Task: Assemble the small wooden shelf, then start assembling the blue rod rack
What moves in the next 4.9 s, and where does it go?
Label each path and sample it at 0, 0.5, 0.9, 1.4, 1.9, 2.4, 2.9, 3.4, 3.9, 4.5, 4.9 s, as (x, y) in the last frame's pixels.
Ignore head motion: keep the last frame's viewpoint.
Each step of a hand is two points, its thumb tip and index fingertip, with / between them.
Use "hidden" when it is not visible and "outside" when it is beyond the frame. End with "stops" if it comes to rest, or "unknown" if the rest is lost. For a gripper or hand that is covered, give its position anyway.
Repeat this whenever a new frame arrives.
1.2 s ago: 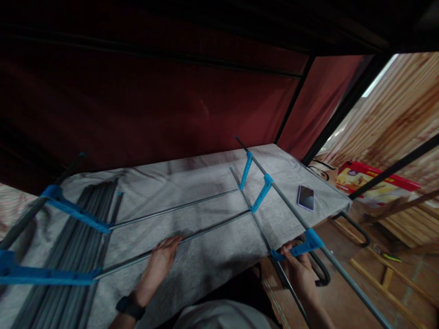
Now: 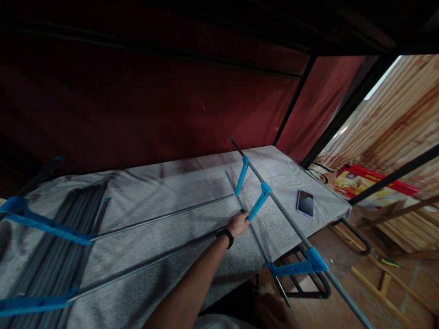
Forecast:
gray rod rack frame with blue brackets: (175, 249) (174, 251) (173, 252) stops
left hand: (249, 224)/(252, 218) (247, 224)/(250, 213) (198, 204)/(199, 201) (199, 207)/(204, 204) (201, 209)/(206, 205) stops
right hand: (261, 296)/(263, 287) (247, 216)/(246, 217) (246, 215)/(246, 212) (246, 217)/(245, 212) stops

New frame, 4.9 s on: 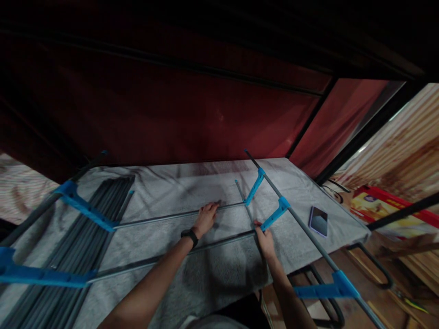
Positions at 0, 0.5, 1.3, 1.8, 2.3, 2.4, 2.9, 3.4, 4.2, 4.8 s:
gray rod rack frame with blue brackets: (184, 252) (182, 254) (186, 253) (198, 260) (199, 260) (199, 260) (193, 260) (194, 261) (196, 262) (200, 261)
left hand: (214, 214)/(220, 208) (192, 258)/(197, 250) (196, 256)/(201, 252) (204, 266)/(208, 262) (120, 250)/(105, 249) (118, 241)/(97, 244) (123, 232)/(119, 240) (124, 234)/(121, 240) (126, 297)/(125, 291) (97, 292)/(97, 288)
right hand: (257, 226)/(255, 223) (260, 232)/(255, 222) (260, 230)/(256, 220) (267, 234)/(264, 226) unknown

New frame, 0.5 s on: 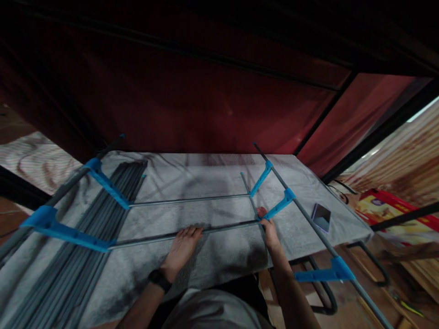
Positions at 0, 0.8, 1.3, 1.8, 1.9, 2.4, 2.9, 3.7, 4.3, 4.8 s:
gray rod rack frame with blue brackets: (189, 233) (192, 233) (203, 241) (204, 240) (204, 239) (198, 240) (199, 240) (202, 241) stops
left hand: (197, 238)/(202, 232) (201, 236)/(206, 234) (208, 245)/(212, 242) (136, 223)/(123, 221) (133, 216)/(115, 216) (137, 210)/(133, 216) (137, 211)/(135, 216) (142, 262)/(140, 257) (117, 255)/(116, 253) (119, 254)/(118, 252)
right hand: (262, 221)/(258, 212) (262, 219)/(259, 210) (268, 224)/(266, 217) unknown

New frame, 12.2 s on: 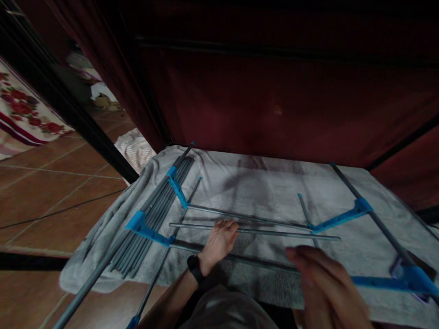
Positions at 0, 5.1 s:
left hand: (236, 234)/(239, 233) (245, 240)/(238, 238)
right hand: (293, 270)/(291, 257) (287, 242)/(288, 243)

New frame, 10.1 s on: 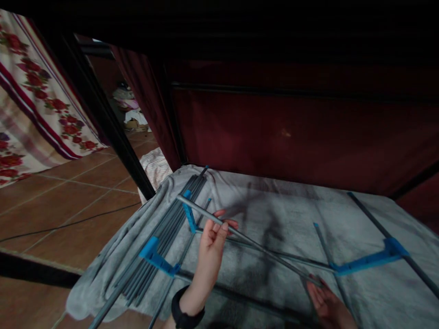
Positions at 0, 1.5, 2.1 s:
gray metal rod: (246, 239) (249, 251) (244, 256)
left hand: (226, 223)/(224, 213) (236, 256)/(248, 249) (242, 261)/(248, 256)
right hand: (318, 287)/(317, 282) (339, 262)/(340, 260) (334, 272)/(335, 273)

